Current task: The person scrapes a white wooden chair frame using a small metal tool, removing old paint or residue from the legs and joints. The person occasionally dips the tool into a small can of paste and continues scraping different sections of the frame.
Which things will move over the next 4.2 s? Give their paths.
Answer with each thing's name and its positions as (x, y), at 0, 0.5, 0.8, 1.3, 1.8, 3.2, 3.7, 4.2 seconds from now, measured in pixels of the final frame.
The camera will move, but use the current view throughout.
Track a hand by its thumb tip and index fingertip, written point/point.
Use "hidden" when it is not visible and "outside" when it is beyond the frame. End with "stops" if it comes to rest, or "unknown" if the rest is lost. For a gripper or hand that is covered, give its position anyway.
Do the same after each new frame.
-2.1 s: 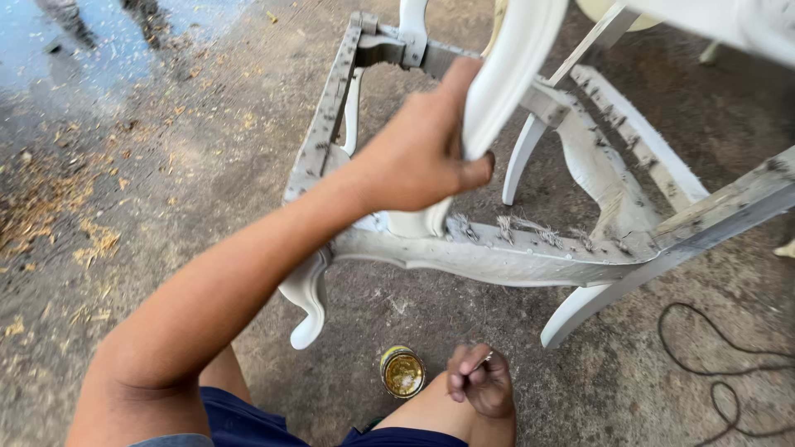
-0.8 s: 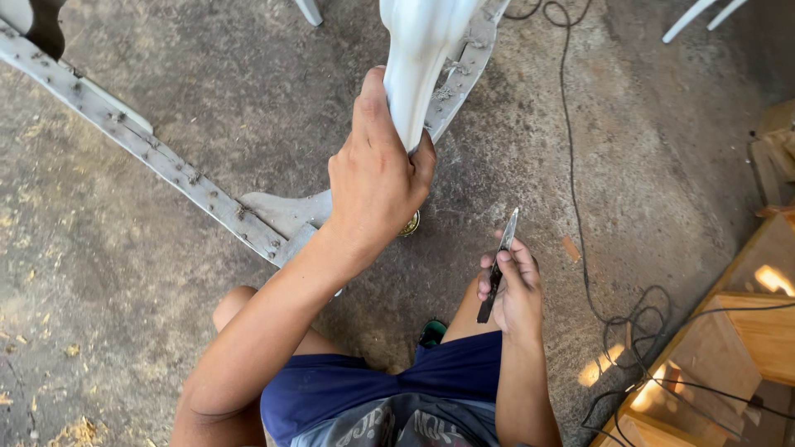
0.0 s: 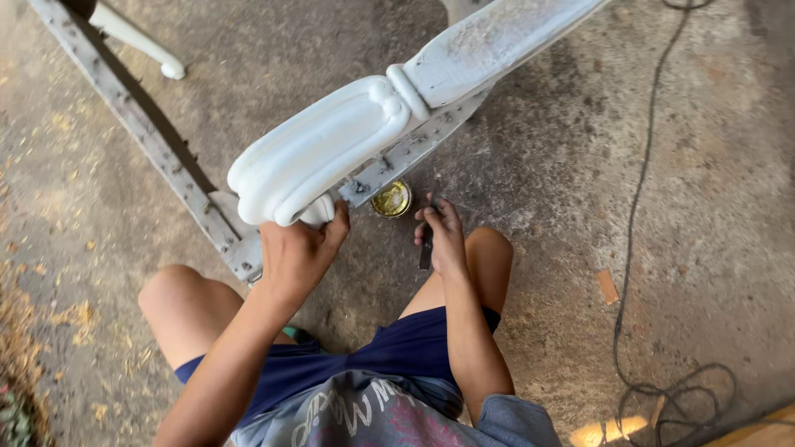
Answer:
white wooden chair frame: (416, 143) (409, 167) stops
small metal scraper knife: (427, 238) (450, 228) (450, 232) (429, 229) (406, 264) (379, 257) (391, 254) hidden
left hand: (339, 203)/(311, 188) (396, 219)/(379, 190) (388, 216)/(374, 189) (371, 260)/(360, 236) (366, 260)/(352, 237) (367, 269)/(364, 257) (372, 264)/(369, 250) (377, 268)/(373, 251)
right hand: (430, 209)/(428, 196) (451, 215)/(455, 206) (452, 219)/(453, 211) (423, 231)/(425, 223) (398, 259)/(399, 246) (379, 258)/(373, 248) (386, 254)/(385, 244) (388, 224)/(392, 221)

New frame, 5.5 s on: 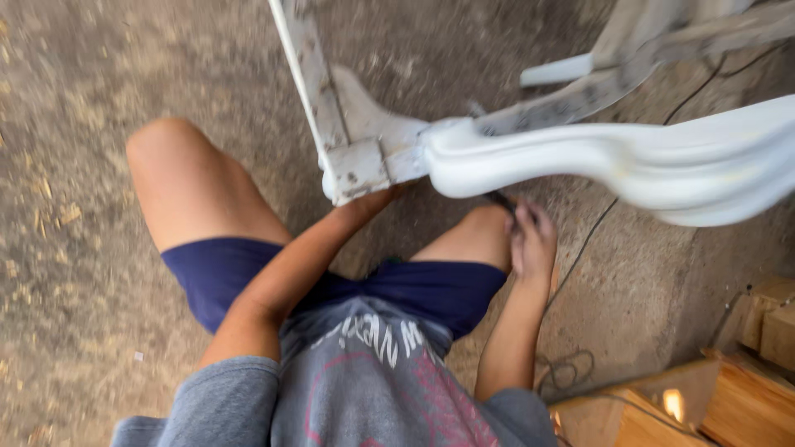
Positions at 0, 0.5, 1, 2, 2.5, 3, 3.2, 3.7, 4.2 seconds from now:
white wooden chair frame: (547, 109) (547, 109) (547, 109) (570, 20) (574, 87) (618, 51) (624, 61) (653, 73) (652, 69)
small metal scraper knife: (503, 202) (577, 240) (597, 237) outside outside outside outside outside outside
left hand: (408, 191)/(407, 155) (422, 191)/(429, 144) (435, 202)/(430, 148) outside outside outside outside outside outside
right hand: (521, 211)/(523, 200) (542, 262)/(550, 244) (560, 254)/(570, 238) outside outside outside outside outside outside

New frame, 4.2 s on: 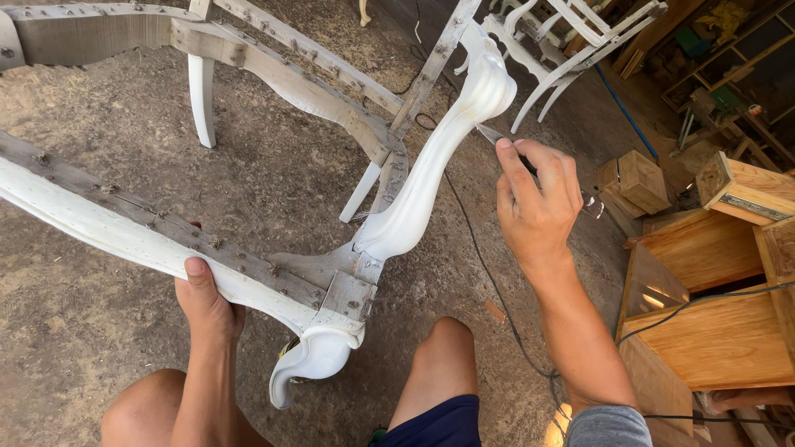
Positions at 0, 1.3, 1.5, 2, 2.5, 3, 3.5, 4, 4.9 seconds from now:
white wooden chair frame: (391, 186) (385, 187) (386, 187) (385, 185) (384, 185) (380, 182) stops
small metal scraper knife: (534, 169) (539, 177) (534, 169) (536, 172) (536, 169) (531, 177) (565, 183) (565, 173) (561, 172)
left hand: (191, 269)/(195, 230) (193, 268)/(197, 232) (194, 268)/(197, 231) (192, 273)/(195, 232) (191, 278)/(192, 234) (194, 275)/(193, 233) (210, 258)/(207, 225) (213, 256)/(213, 226) (219, 254)/(219, 226)

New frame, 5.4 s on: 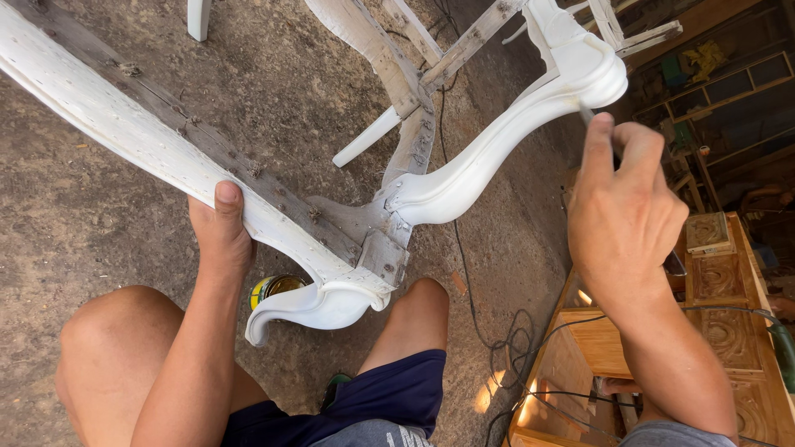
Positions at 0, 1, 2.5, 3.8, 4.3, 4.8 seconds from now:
white wooden chair frame: (416, 147) (429, 152) (400, 200) (418, 195) (411, 197) (414, 181)
small metal scraper knife: (617, 161) (631, 157) (487, 234) (441, 209) (433, 212) (433, 205)
left hand: (223, 197)/(217, 159) (224, 201)/(213, 152) (248, 238)/(242, 205) (717, 313)/(671, 316) (737, 329)/(681, 317) outside
right hand: (601, 162)/(604, 124) (631, 156)/(643, 148) (489, 224)/(475, 216) (449, 202)/(439, 202) (442, 205)/(431, 205) (442, 197)/(433, 197)

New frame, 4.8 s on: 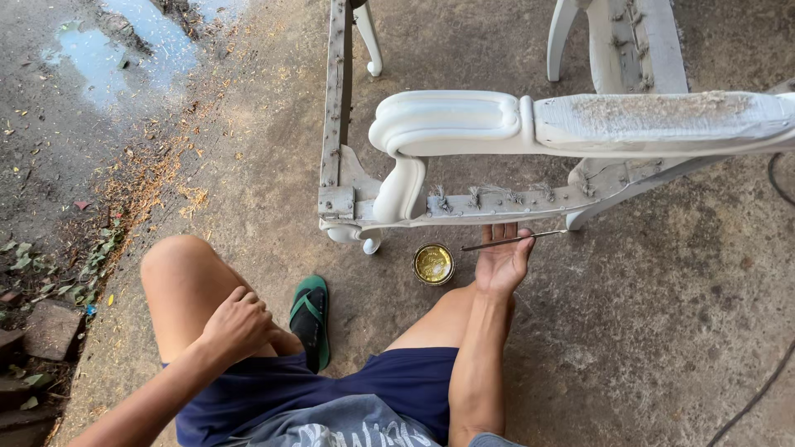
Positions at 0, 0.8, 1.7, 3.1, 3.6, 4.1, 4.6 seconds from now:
white wooden chair frame: (509, 199) (511, 202) (508, 202) (482, 208) (424, 186) (378, 157) (364, 119)
small metal scraper knife: (512, 240) (511, 243) (507, 244) (485, 258) (449, 246) (430, 221) (413, 220)
left hand: (279, 334)/(258, 323) (272, 357)/(239, 339) (343, 249)/(326, 224) (325, 238)/(324, 216) (296, 210)/(286, 206) (258, 184)/(257, 171) (243, 136)/(250, 139)
right hand: (530, 242)/(522, 234) (532, 246)/(523, 241) (526, 245)/(517, 239) (496, 259)/(492, 252) (461, 249)/(459, 238) (442, 219)/(434, 209) (422, 213)/(416, 204)

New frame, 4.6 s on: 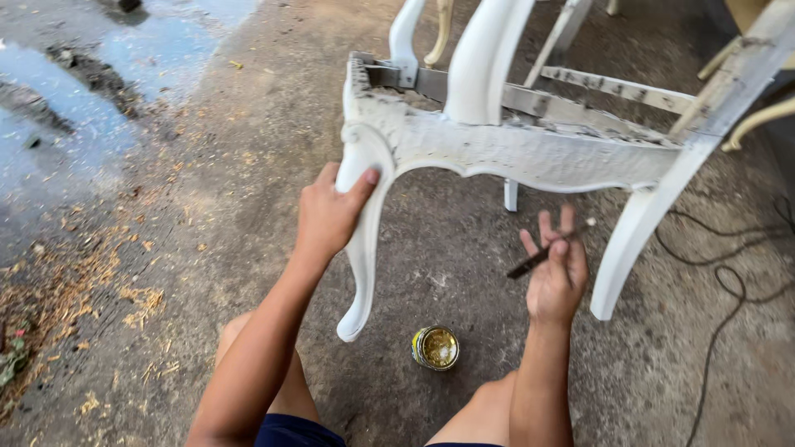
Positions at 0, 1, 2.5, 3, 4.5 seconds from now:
white wooden chair frame: (528, 151) (539, 131) (514, 132) (513, 133) (517, 139)
small metal scraper knife: (547, 251) (449, 230) (444, 181) (445, 182) (440, 202)
left hand: (376, 173)/(349, 183) (417, 41)/(427, 35) (403, 61)/(414, 60) (403, 64)/(416, 63) (404, 70)/(419, 69)
right hand: (561, 242)/(547, 236) (443, 233)/(444, 216) (440, 191)/(425, 164) (442, 194)/(428, 166) (440, 216)/(435, 193)

